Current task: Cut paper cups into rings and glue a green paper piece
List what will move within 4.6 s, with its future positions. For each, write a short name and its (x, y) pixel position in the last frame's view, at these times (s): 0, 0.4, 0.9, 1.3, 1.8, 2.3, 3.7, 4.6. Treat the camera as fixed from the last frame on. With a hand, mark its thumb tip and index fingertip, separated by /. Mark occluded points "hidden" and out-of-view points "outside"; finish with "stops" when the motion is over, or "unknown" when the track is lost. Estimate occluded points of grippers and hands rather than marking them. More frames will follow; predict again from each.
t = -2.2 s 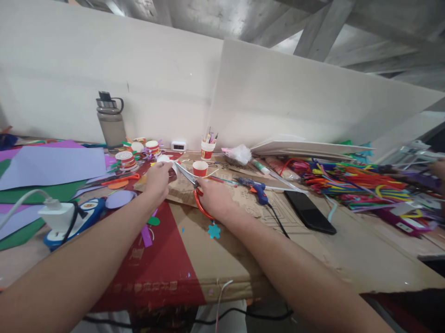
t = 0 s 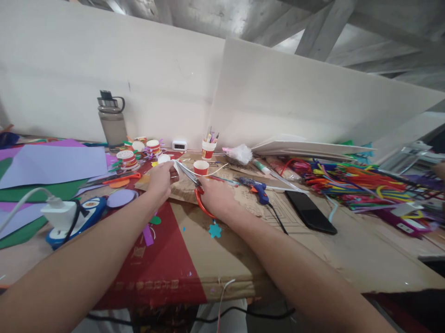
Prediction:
large scissors with red and yellow handles: (198, 184) (198, 184) (198, 184) (198, 185) (198, 183) (198, 183) (195, 191) (188, 202)
white paper cup ring: (175, 171) (175, 170) (175, 171) (175, 171) (174, 169) (173, 169) (169, 160) (171, 161)
left hand: (177, 163)/(176, 165) (182, 163)/(178, 167) (181, 163)/(178, 166) (178, 163)/(174, 164) (181, 160)/(175, 166) (176, 159)/(173, 161) (164, 152)/(164, 155) (166, 149)/(169, 153)
right hand: (201, 188)/(198, 183) (201, 187)/(199, 180) (201, 187)/(199, 182) (201, 189)/(196, 182) (201, 187)/(199, 182) (200, 187)/(199, 182) (198, 196)/(198, 191) (205, 187)/(201, 189)

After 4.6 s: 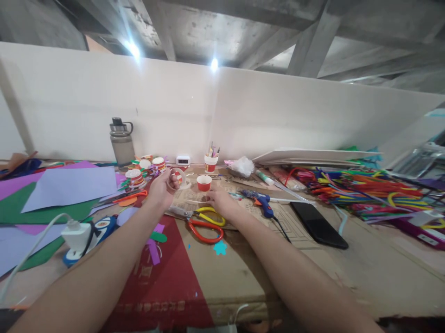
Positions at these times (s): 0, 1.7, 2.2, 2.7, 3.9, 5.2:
large scissors with red and yellow handles: (193, 217) (191, 218) (202, 201) (213, 185) (206, 195) (200, 197)
white paper cup ring: (176, 179) (179, 182) (167, 180) (186, 185) (196, 201) (178, 181)
left hand: (171, 168)/(174, 171) (174, 166)/(171, 178) (157, 166)/(151, 180) (185, 169)/(185, 172) (208, 197)/(199, 192) (186, 173)/(180, 175)
right hand: (209, 201)/(206, 204) (196, 226)/(193, 216) unknown

